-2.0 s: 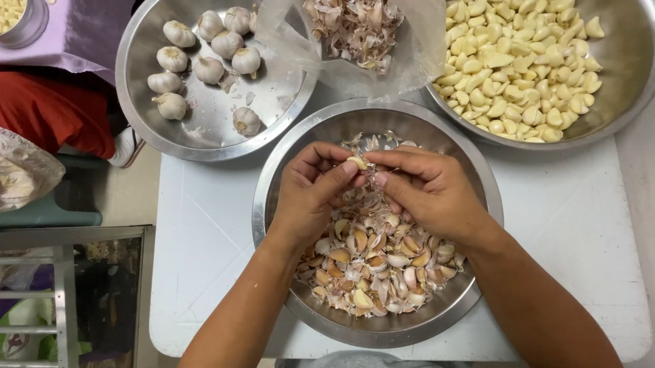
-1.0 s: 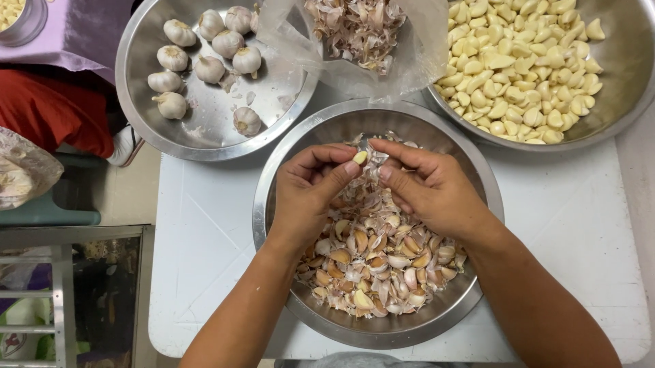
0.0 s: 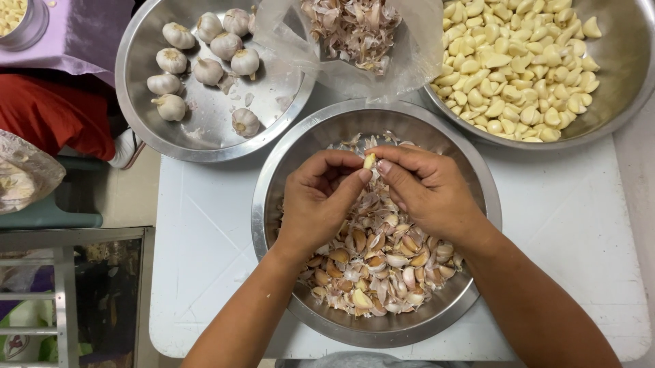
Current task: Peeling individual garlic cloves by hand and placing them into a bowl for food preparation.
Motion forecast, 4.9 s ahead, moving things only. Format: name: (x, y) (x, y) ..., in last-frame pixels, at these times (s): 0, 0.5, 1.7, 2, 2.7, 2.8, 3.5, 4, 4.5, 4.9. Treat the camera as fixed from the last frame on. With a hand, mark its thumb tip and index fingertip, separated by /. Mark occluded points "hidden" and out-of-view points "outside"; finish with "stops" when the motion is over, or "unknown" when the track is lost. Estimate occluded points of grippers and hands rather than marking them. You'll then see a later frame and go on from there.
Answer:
small pale garlic clove: (369, 160) (353, 159) (344, 153) (363, 149) hidden hidden hidden hidden hidden hidden
handful of papery garlic skins: (372, 142) (372, 142) (372, 142) (372, 142) (372, 142) (372, 142) (372, 142) (372, 142) (383, 162) (388, 161)
left hand: (368, 171)/(361, 161) (350, 165)/(354, 142) (343, 161)/(345, 147) (367, 158)/(367, 143) (509, 105)/(517, 98) (497, 110)/(516, 104) (318, 188)/(329, 181) (329, 189)/(335, 189) (368, 182)/(379, 166) (378, 178)/(388, 145)
right hand: (385, 167)/(368, 148) (400, 159)/(387, 138) (389, 176)/(356, 133) (385, 186)/(371, 179) (378, 188)/(382, 192) (379, 181)/(381, 186) (392, 170)/(380, 151) (392, 166)/(381, 150) (400, 154)/(393, 139) (407, 148)/(398, 132)

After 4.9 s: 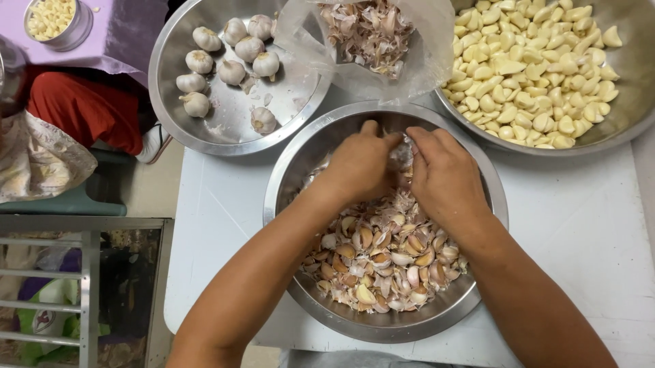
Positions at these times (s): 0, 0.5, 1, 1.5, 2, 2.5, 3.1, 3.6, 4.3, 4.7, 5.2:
handful of papery garlic skins: (396, 158) (383, 167) (374, 11) (382, 31) hidden hidden hidden hidden hidden hidden hidden
left hand: (387, 176)/(399, 144) (388, 176)/(389, 172) (404, 4)/(398, 19) (355, 38)/(371, 34) (341, 63)/(364, 59) (347, 204)/(361, 200) (379, 172)/(372, 151) (373, 160)/(361, 148) (368, 162)/(363, 148) (376, 168)/(370, 150) (378, 168)/(371, 152)
right hand: (416, 147)/(408, 131) (417, 145)/(408, 130) (416, 154)/(406, 128) (414, 153)/(404, 129) (413, 153)/(405, 130) (397, 158)/(388, 145) (385, 168)/(371, 146) (383, 169)/(368, 146) (387, 172)/(376, 139) (387, 171)/(374, 144) (393, 175)/(382, 150)

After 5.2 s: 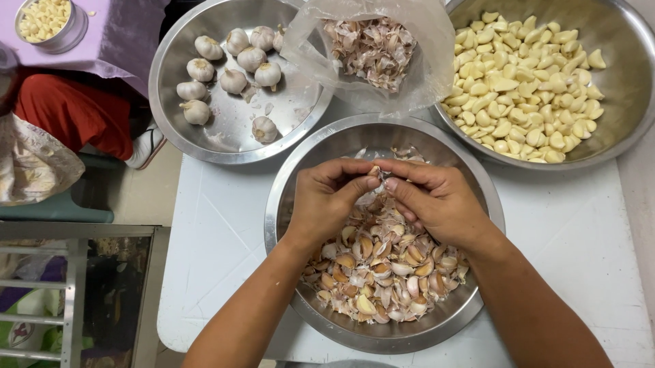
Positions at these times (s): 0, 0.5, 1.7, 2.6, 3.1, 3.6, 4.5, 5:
left hand: (380, 179)/(373, 163) (384, 177)/(386, 170) (375, 175)/(366, 145) (382, 182)/(374, 160) (377, 178)/(368, 160) (376, 182)/(371, 161) (374, 180)/(367, 162) (369, 173)/(366, 153)

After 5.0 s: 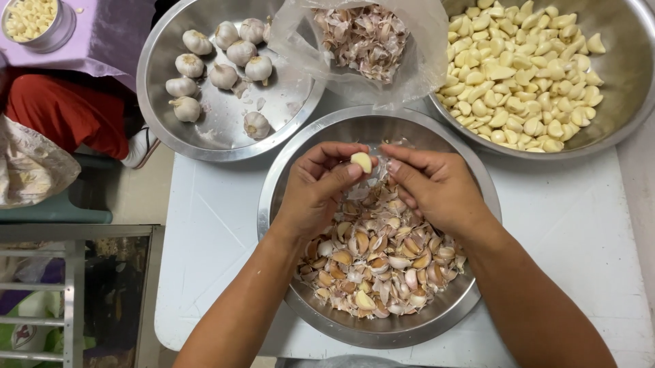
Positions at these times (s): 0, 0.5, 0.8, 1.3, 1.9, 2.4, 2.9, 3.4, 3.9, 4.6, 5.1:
plump garlic clove: (361, 162) (363, 162) (367, 170) (371, 172) (359, 161) (363, 163) (362, 159) (368, 165) stops
left hand: (362, 167)/(359, 147) (362, 169)/(357, 154) (364, 176)/(360, 161) (368, 177)/(364, 156) (355, 165)/(353, 152) (365, 169)/(361, 147) (367, 172)/(351, 137) (372, 178)/(356, 145) (377, 176)/(360, 145) (368, 170)/(361, 152) (369, 173)/(355, 142)
right hand: (394, 170)/(386, 150) (384, 175)/(374, 153) (406, 158)/(397, 140) (387, 171)/(378, 154) (390, 169)/(386, 134) (382, 175)/(372, 153) (389, 171)/(380, 144) (386, 171)/(375, 153) (388, 170)/(377, 151) (383, 177)/(374, 153) (383, 174)/(373, 154)

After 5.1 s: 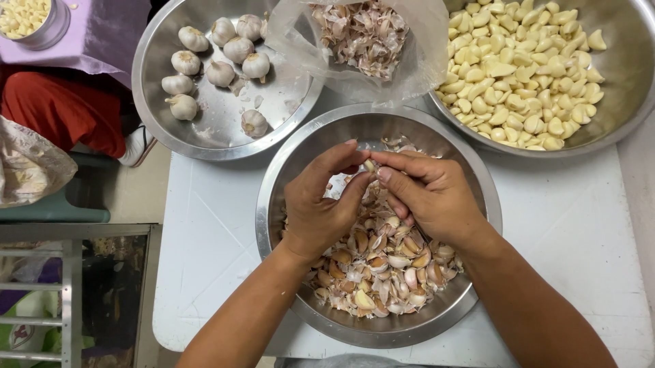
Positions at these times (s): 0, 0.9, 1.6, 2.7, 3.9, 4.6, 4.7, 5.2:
plump garlic clove: (369, 166) (359, 153) (345, 164) (361, 161) (363, 161) (375, 152) (424, 134) hidden
left hand: (369, 172)/(355, 140) (352, 164)/(335, 126) (363, 172)/(346, 132) (364, 167)/(355, 148) (359, 163)/(356, 148) (381, 155)/(375, 150) (431, 133)/(425, 123) (384, 143)/(394, 135)
right hand: (383, 173)/(374, 153) (392, 165)/(384, 141) (393, 167)/(386, 148) (382, 180)/(372, 156) (389, 172)/(380, 152) (388, 191)/(380, 194) (385, 199)/(385, 200) (384, 190)/(385, 196)

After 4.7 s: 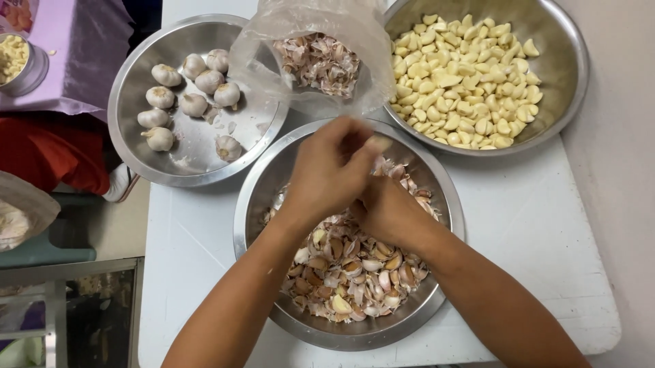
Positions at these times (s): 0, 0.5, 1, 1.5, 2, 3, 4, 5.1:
peeled garlic clove: hidden hidden hidden hidden (396, 153) (331, 177) (334, 181) (328, 178)
left hand: (381, 143)/(377, 134) (343, 156)/(352, 147) (437, 119)/(442, 124) (422, 107)/(419, 112) (399, 155)/(405, 140) (336, 184)/(328, 171) (337, 189)/(329, 175) (339, 190)/(325, 170)
right hand: (354, 207)/(355, 209) (353, 199)/(356, 205) (360, 202)/(368, 204) (368, 194)/(374, 197) (345, 196)/(349, 201) (340, 181)/(328, 165) (349, 185)/(337, 168) (343, 183)/(333, 166)

